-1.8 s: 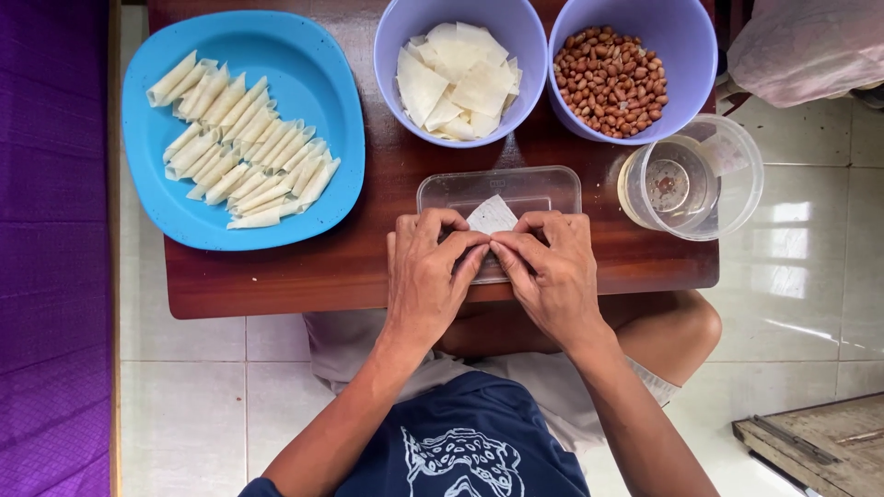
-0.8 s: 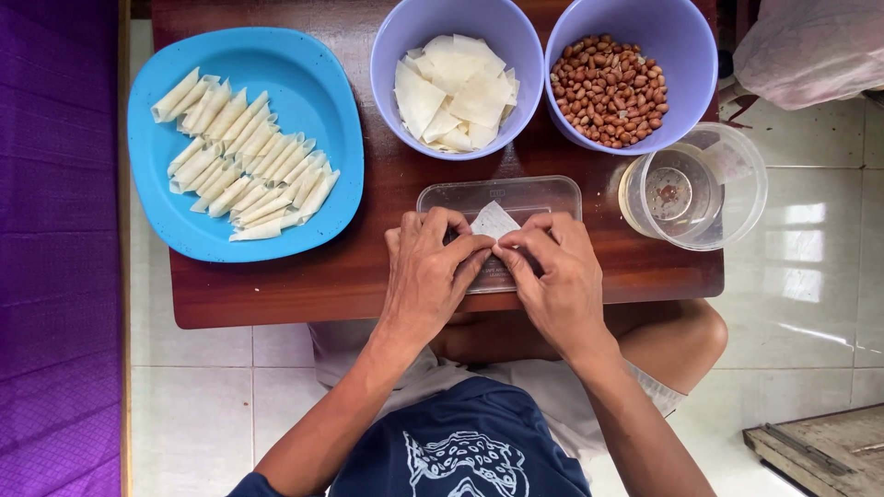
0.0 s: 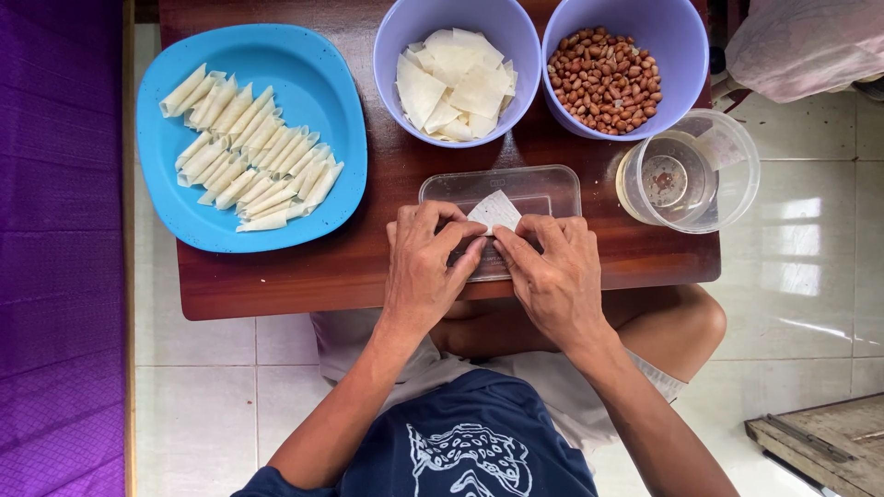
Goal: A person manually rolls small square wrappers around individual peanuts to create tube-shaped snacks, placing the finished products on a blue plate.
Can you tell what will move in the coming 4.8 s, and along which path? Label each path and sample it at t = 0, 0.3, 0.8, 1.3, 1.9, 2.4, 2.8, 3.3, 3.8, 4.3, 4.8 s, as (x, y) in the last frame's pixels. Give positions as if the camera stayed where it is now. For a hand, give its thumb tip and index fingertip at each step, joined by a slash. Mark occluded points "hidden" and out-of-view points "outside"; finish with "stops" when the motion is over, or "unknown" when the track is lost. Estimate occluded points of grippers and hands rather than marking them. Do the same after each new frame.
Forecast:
white wrapper: (495, 213) (494, 211) (496, 213) (497, 211) (502, 211) (502, 207) (496, 209) (515, 229) (511, 249) (498, 240) (496, 259)
left hand: (484, 238)/(482, 234) (489, 237)/(487, 233) (489, 236)/(483, 231) (488, 233)/(487, 221) (494, 227)/(488, 212) (489, 222)/(485, 203) (477, 216)/(481, 201) (514, 252)/(507, 221) (509, 261)/(510, 241) (508, 257)/(496, 244) (513, 276)/(502, 258)
right hand: (497, 237)/(494, 233) (498, 237)/(494, 231) (499, 238)/(497, 233) (496, 243)/(498, 215) (502, 242)/(501, 219) (503, 230)/(506, 206) (504, 209)/(506, 204) (524, 234)/(502, 231) (514, 252)/(503, 279) (512, 263)/(498, 251) (516, 268)/(498, 254)

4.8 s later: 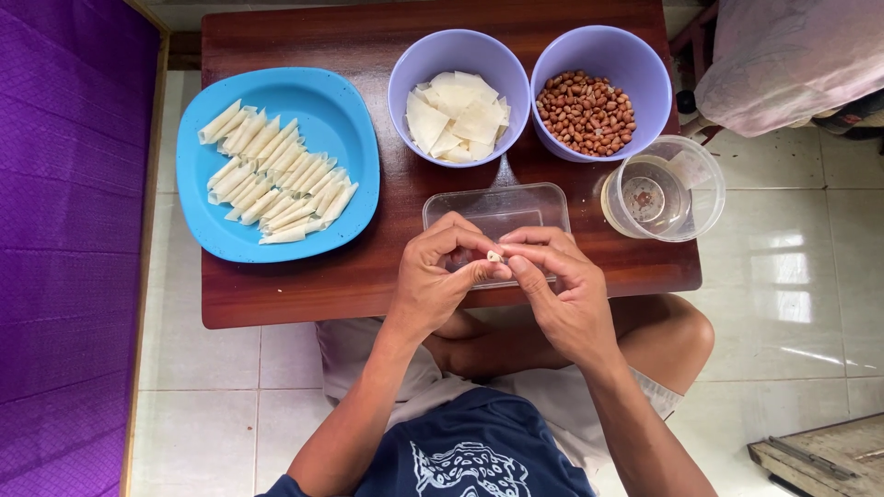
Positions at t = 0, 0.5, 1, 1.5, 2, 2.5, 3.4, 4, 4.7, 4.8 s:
white wrapper: (495, 257) (486, 262) (481, 264) (484, 276) (496, 235) (495, 238) (471, 248) (462, 238) (338, 217) (313, 188)
left hand: (510, 272)/(500, 257) (507, 285)/(488, 267) (502, 304)/(501, 262) (495, 269)/(491, 258) (498, 265)/(494, 266) (476, 270)/(476, 277) (471, 240)/(473, 231) (426, 220)/(468, 262) (293, 231)/(332, 265) (235, 219)/(284, 246)
right hand: (512, 263)/(496, 251) (502, 276)/(486, 263) (488, 283)/(486, 288) (482, 278)/(481, 276) (498, 244)/(492, 248) (498, 244)/(494, 246) (472, 254)/(472, 261) (464, 241)/(459, 245) (330, 221)/(335, 228) (305, 193)/(320, 204)

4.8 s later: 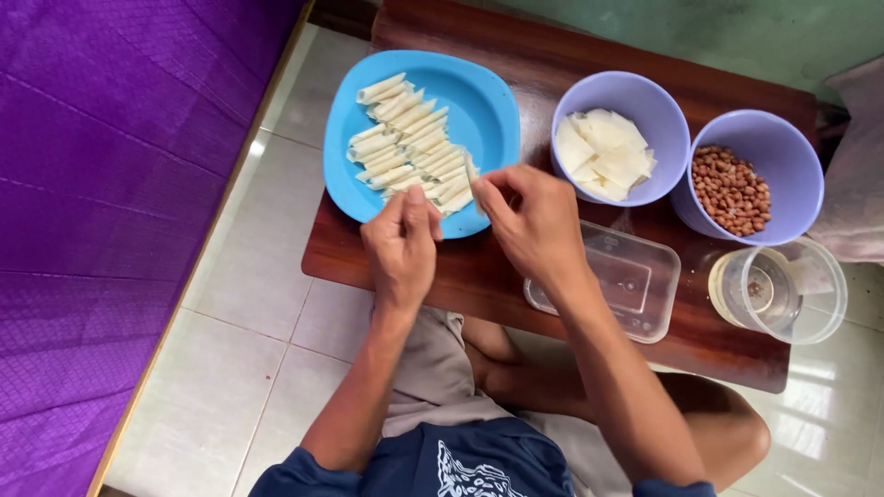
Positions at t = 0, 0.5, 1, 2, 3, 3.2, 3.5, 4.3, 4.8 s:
white wrapper: (474, 181) (467, 133) (466, 134) (473, 137) stops
white wrapper: hidden hidden hidden hidden (611, 235) (600, 248) (590, 276) hidden hidden
left hand: (415, 188)/(440, 226) (433, 135)/(450, 116) (438, 132)/(452, 116) (580, 159)/(596, 151) (634, 236)/(640, 239) (624, 247)/(629, 251) (603, 271)/(625, 264) (550, 327)/(589, 314) (550, 333)/(590, 323)
right hand: (473, 184)/(479, 198) (492, 132)/(493, 145) (490, 135)/(494, 149) (627, 228)/(627, 198) (634, 245)/(638, 216) (639, 257)/(637, 248) (626, 283)/(626, 281) (545, 316)/(555, 317) (551, 320)/(555, 322)

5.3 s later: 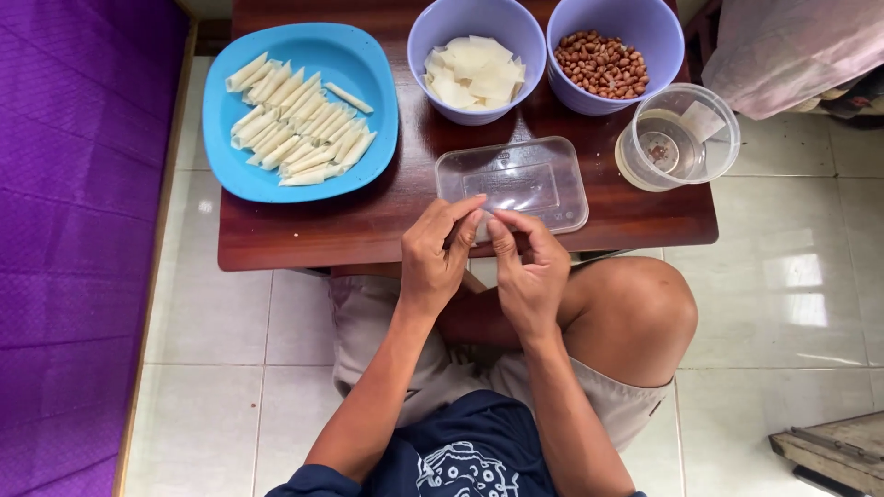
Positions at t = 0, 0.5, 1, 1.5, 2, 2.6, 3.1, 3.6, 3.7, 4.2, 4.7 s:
white wrapper: (482, 228) (515, 197) (515, 197) (515, 197) (515, 197) (515, 197) (515, 197) (515, 197) (515, 197) (515, 197) (503, 192)
left hand: (479, 214)/(487, 196) (488, 196)/(494, 163) (538, 138)/(555, 130) (578, 100)/(581, 82) (579, 92)/(583, 83) (573, 87)/(576, 82) (577, 95)/(584, 83) (578, 93)/(581, 84) (581, 90)/(581, 85) (588, 72)/(586, 59) (490, 206)/(492, 199)
right hand: (489, 223)/(490, 214) (536, 161)/(547, 141) (548, 190)/(544, 181) (667, 65)/(658, 55) (603, 78)/(595, 69) (667, 44)/(647, 35) (645, 71)/(633, 69) (619, 61)/(609, 62) (625, 56)/(613, 52) (630, 44)/(613, 40) (513, 193)/(501, 189)

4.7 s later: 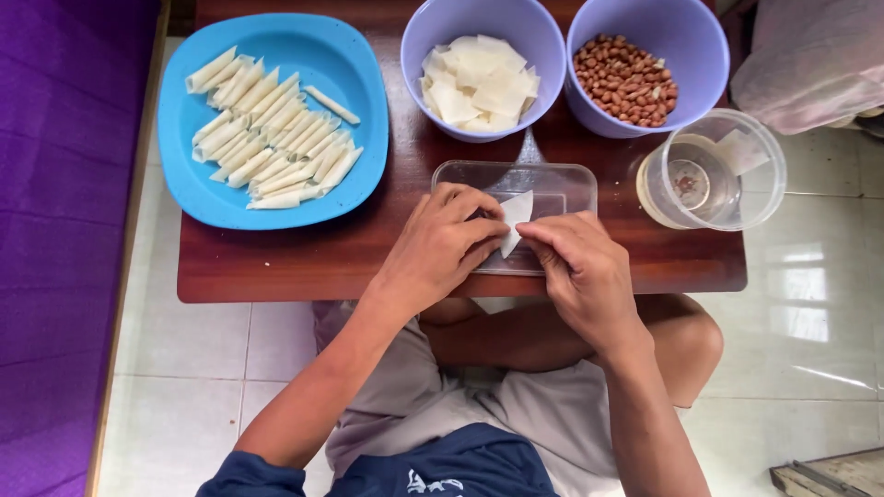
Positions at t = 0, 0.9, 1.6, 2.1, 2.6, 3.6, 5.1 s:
white wrapper: (515, 220) (511, 206) (509, 207) (509, 205) (510, 207) (515, 204) (508, 202)
right hand: (529, 235)/(515, 229) (519, 237)/(515, 230) (512, 233)/(511, 230) (513, 234)/(512, 230) (514, 242)/(513, 234) (509, 236)/(508, 230) (510, 233)/(508, 227)

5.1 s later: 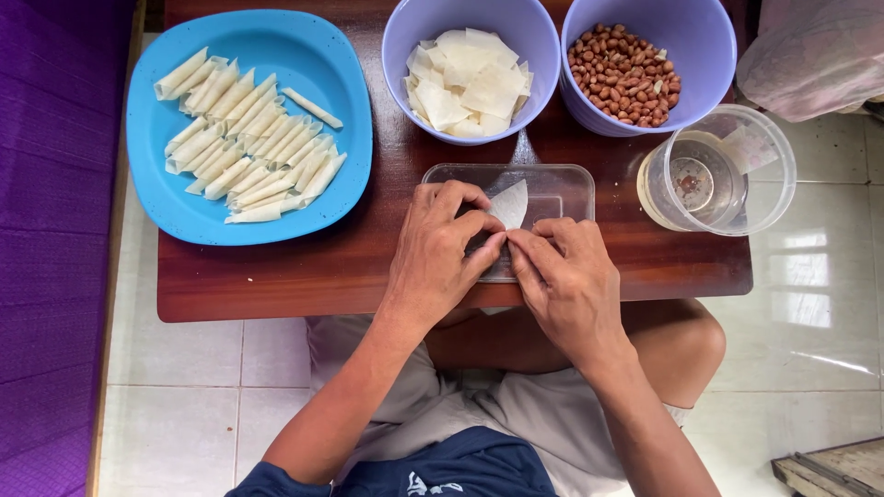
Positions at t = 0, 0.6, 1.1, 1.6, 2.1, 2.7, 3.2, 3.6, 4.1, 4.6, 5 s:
left hand: (501, 237)/(496, 237) (500, 235)/(503, 227) (502, 233)/(500, 231) (491, 224)/(496, 211) (494, 240)/(503, 230) (504, 248)/(502, 241) (501, 247)/(502, 240) (506, 249)/(505, 242) (506, 249)/(508, 243) (507, 247)/(508, 245) (493, 240)/(508, 236)

